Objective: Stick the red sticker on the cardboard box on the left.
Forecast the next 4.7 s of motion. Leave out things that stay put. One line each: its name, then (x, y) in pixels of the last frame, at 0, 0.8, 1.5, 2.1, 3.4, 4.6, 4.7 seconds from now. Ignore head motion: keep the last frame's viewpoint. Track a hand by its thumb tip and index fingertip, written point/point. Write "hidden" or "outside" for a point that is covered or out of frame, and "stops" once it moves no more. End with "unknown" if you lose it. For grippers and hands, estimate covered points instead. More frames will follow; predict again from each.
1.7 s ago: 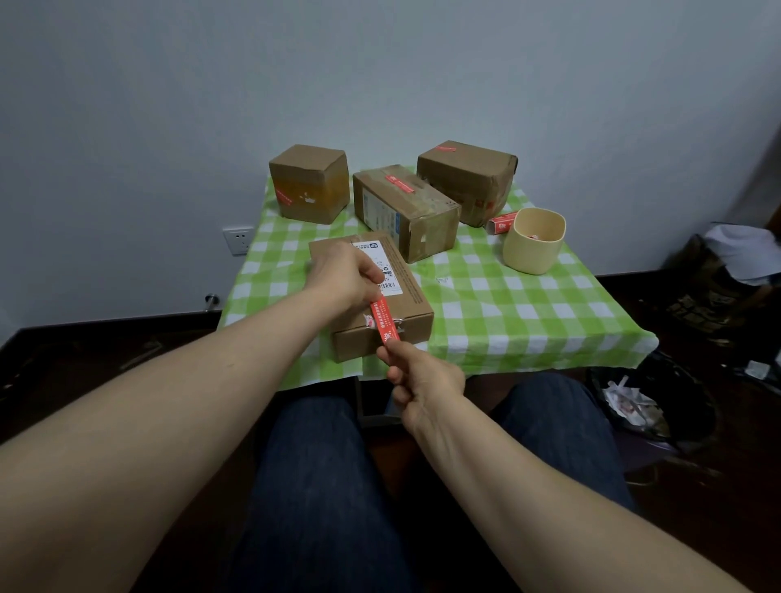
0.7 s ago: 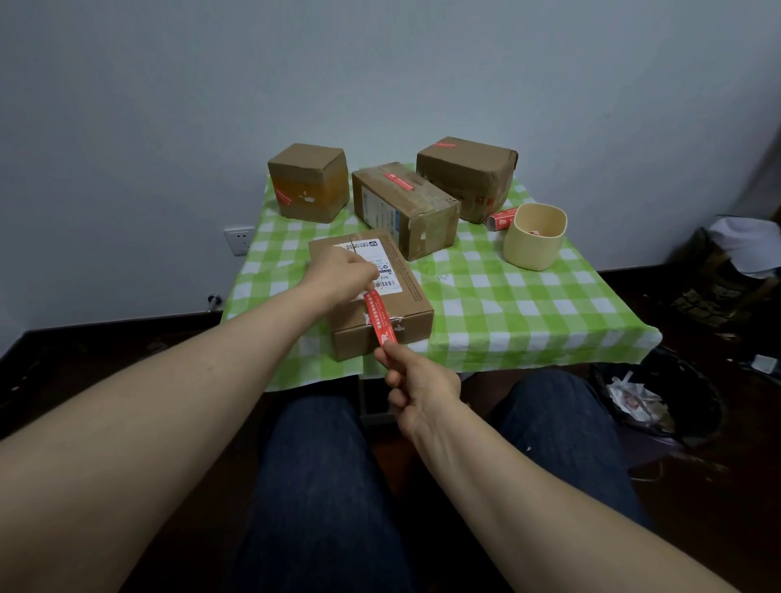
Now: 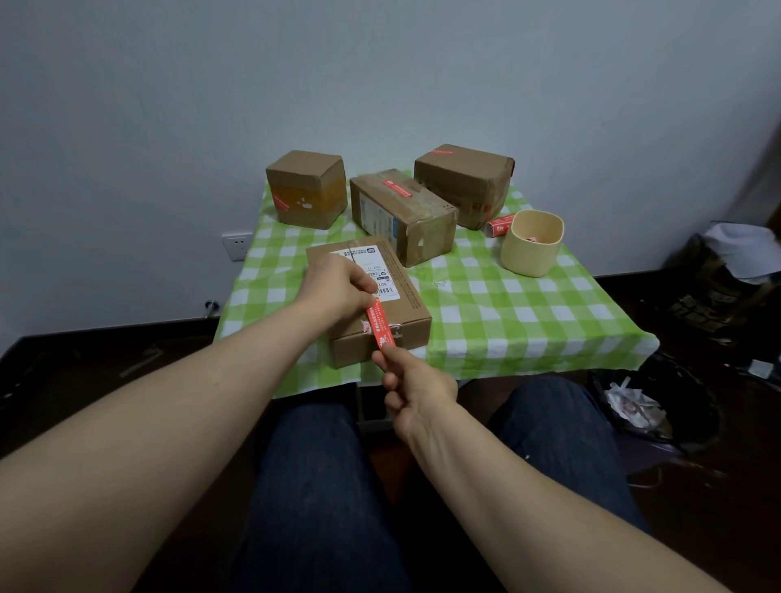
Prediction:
left hand: (375, 297)/(375, 285) (376, 301)/(373, 290) (378, 306)/(375, 290) (368, 307)/(381, 300) (396, 343)/(381, 299) (365, 359)/(361, 286) (364, 357)/(362, 288)
right hand: (374, 350)/(377, 357) (376, 351)/(379, 359) (377, 357)/(378, 365) (377, 356)/(379, 363) (427, 327)/(431, 317) (380, 358)/(371, 306) (376, 356)/(373, 307)

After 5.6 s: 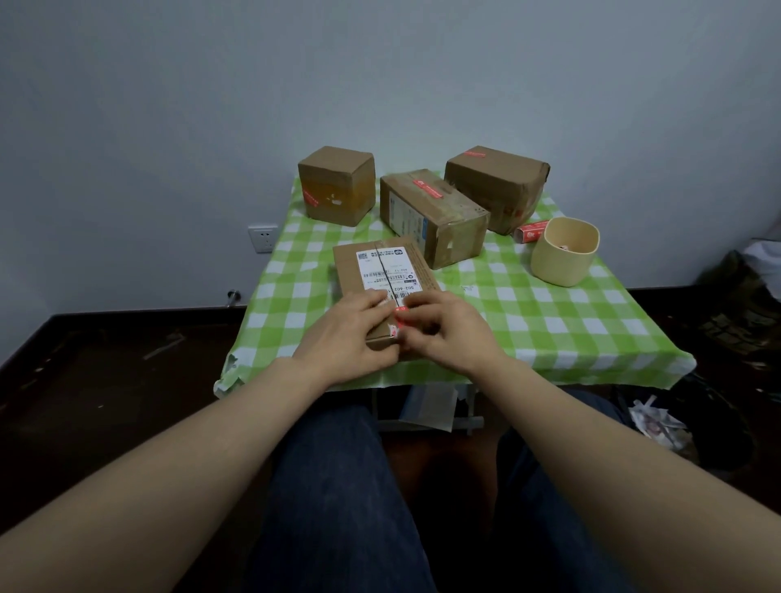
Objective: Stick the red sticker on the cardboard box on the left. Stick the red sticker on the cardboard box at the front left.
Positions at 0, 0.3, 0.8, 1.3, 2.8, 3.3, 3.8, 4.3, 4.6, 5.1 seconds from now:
flat cardboard box with white label: (392, 300) (391, 301) (391, 300) (390, 300) (352, 255) (346, 263) stops
long cardboard box with clear tape: (433, 218) (433, 218) (433, 218) (433, 218) (431, 208) (427, 216) (419, 240) stops
small cardboard box with yellow tape: (337, 185) (337, 185) (337, 185) (337, 185) (337, 185) (337, 185) (337, 185) (338, 183) (339, 188) (366, 134)
red sticker: (400, 320) (408, 331) (400, 327) (405, 322) (356, 273) (346, 289) stops
red sticker: (310, 198) (310, 198) (310, 198) (310, 198) (310, 198) (310, 198) (310, 198) (316, 179) (320, 166) (329, 141)
left hand: (408, 344)/(396, 296) (415, 342)/(403, 304) (401, 368)/(384, 303) (406, 345)/(383, 328) (326, 253)/(320, 250) (327, 260)/(325, 265) (345, 228)/(325, 227) (301, 179)/(285, 166) (305, 180)/(304, 174) (320, 151)/(300, 129)
right hand: (399, 327)/(397, 307) (414, 351)/(406, 286) (426, 392)/(410, 313) (408, 349)/(402, 292) (436, 230)/(457, 199) (424, 221)/(471, 180) (395, 207)/(438, 180) (337, 179)/(362, 127) (336, 186)/(352, 146) (363, 137)/(388, 84)

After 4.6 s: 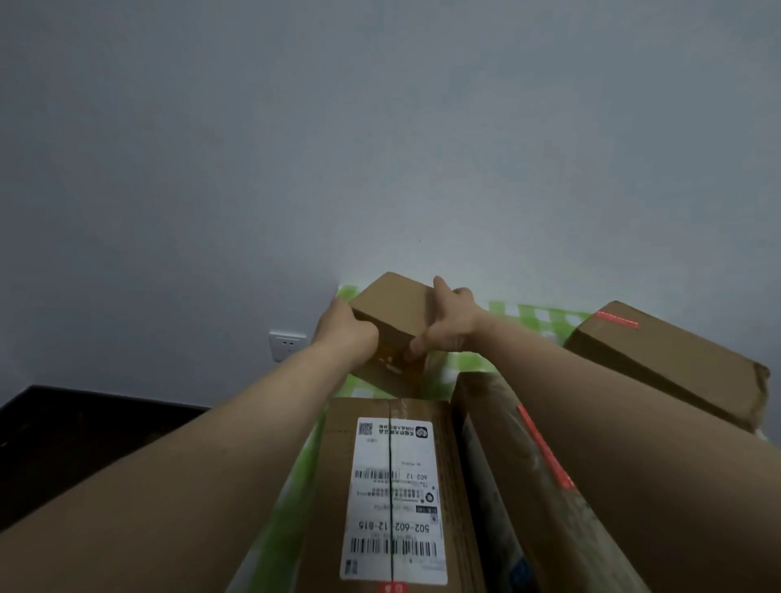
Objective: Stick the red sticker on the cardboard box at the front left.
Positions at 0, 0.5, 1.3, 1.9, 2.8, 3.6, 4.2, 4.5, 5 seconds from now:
flat cardboard box with white label: (390, 520) (390, 520) (391, 524) (389, 533) (392, 417) (388, 366) stops
long cardboard box with clear tape: (531, 495) (531, 495) (531, 495) (531, 495) (508, 407) (489, 359) stops
small cardboard box with yellow tape: (397, 330) (464, 289) outside outside outside outside outside outside outside
red sticker: (394, 588) (394, 588) outside outside (393, 465) (393, 436) (394, 415) stops
red sticker: (381, 331) (405, 310) outside outside outside outside outside outside outside
left hand: (351, 337)/(352, 319) (389, 337)/(358, 282) outside outside (357, 429)/(358, 419) (470, 413)/(444, 365) outside outside/(643, 545) outside/(503, 587)
right hand: (398, 351)/(428, 282) (478, 332)/(528, 234) outside outside (461, 418)/(563, 365) (538, 390)/(562, 394) outside outside outside

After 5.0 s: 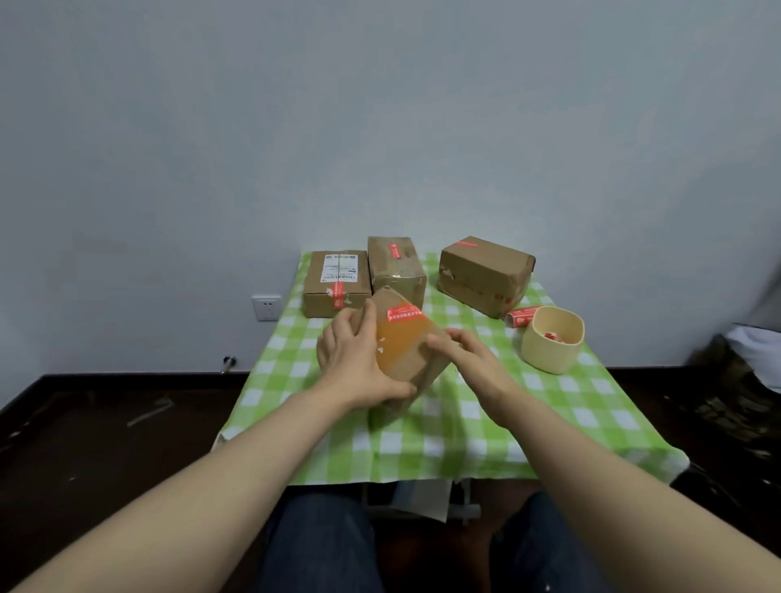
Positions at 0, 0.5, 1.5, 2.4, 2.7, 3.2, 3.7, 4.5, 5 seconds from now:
small cardboard box with yellow tape: (400, 350) (431, 361) (426, 362) (428, 362) (428, 362) (428, 362) (428, 361) (436, 348) (413, 378)
red sticker: (404, 313) hidden hidden (455, 339) (462, 336) (466, 338) (471, 339) (472, 322) (409, 345)
left hand: (417, 385)/(367, 294) (454, 409)/(432, 306) (453, 409)/(432, 307) (453, 409)/(431, 307) (452, 408)/(430, 306) (452, 409)/(431, 307) (453, 408)/(430, 306) (463, 392)/(428, 289) (440, 398)/(361, 301)
right hand: (423, 341)/(433, 335) (440, 336)/(450, 340) (444, 332)/(455, 337) (460, 335)/(445, 330) (475, 327)/(453, 331) (461, 344)/(471, 332) (470, 338)/(478, 336) (477, 316)/(474, 323) (408, 329)/(412, 334)

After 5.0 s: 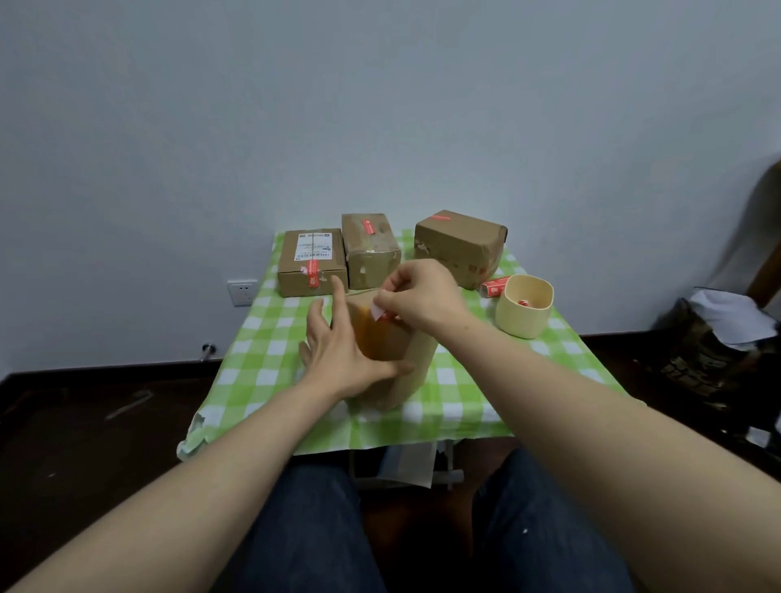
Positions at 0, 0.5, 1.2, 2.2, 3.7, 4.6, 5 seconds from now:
small cardboard box with yellow tape: (388, 347) (372, 359) stops
red sticker: (381, 313) (359, 347) (359, 346) (363, 342) (364, 337) (348, 344) (353, 340)
left hand: (413, 364)/(331, 273) (391, 389)/(327, 307) (390, 391)/(327, 308) (391, 391)/(328, 308) (372, 346)/(331, 304) (336, 345)/(343, 332) (339, 337)/(342, 328)
right hand: (379, 298)/(382, 302) (352, 338)/(356, 331) (347, 331)/(359, 325) (353, 326)/(362, 321) (357, 300)/(365, 309) (361, 341)/(366, 319) (371, 281)/(357, 312)

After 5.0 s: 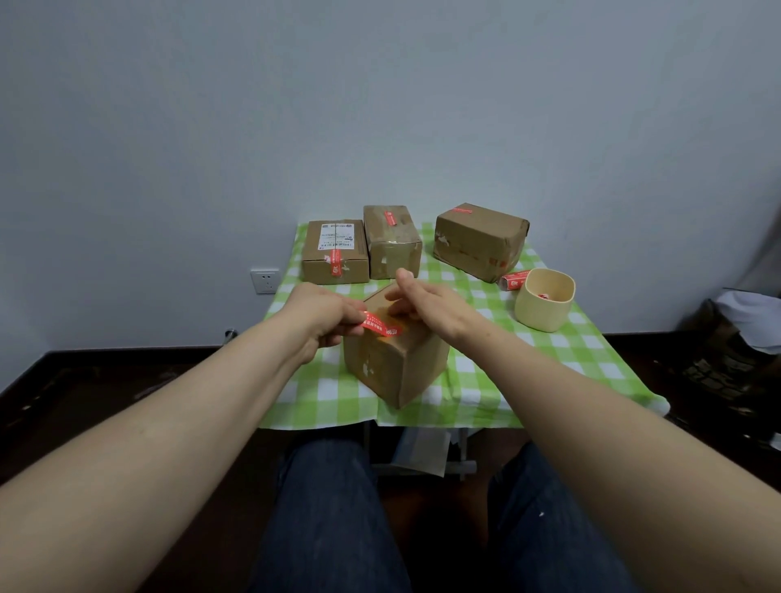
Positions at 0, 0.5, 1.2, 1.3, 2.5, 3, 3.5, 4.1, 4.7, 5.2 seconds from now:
red sticker: (378, 324) (380, 322) (381, 317) (373, 301) (416, 294) (422, 265) (456, 263) (530, 261) (532, 260) (558, 274)
small red sticker scrap: hidden hidden hidden hidden hidden (463, 300) (504, 295) (549, 289) (573, 290) (566, 285)
left hand: (364, 320)/(368, 312) (368, 317)/(372, 305) (367, 311)/(373, 300) (360, 302)/(368, 290) (396, 281)/(405, 280) (434, 287)/(422, 242) (492, 292)/(434, 253) (526, 282)/(523, 269) (543, 277)/(532, 257) (565, 274)/(534, 256)
right hand: (397, 267)/(382, 297) (399, 267)/(385, 297) (400, 266)/(384, 297) (402, 265)/(386, 297) (424, 308)/(436, 301) (449, 314)/(456, 280) (481, 319)/(490, 279) (550, 294)/(549, 299) (568, 293)/(571, 301) (577, 295)/(567, 294)

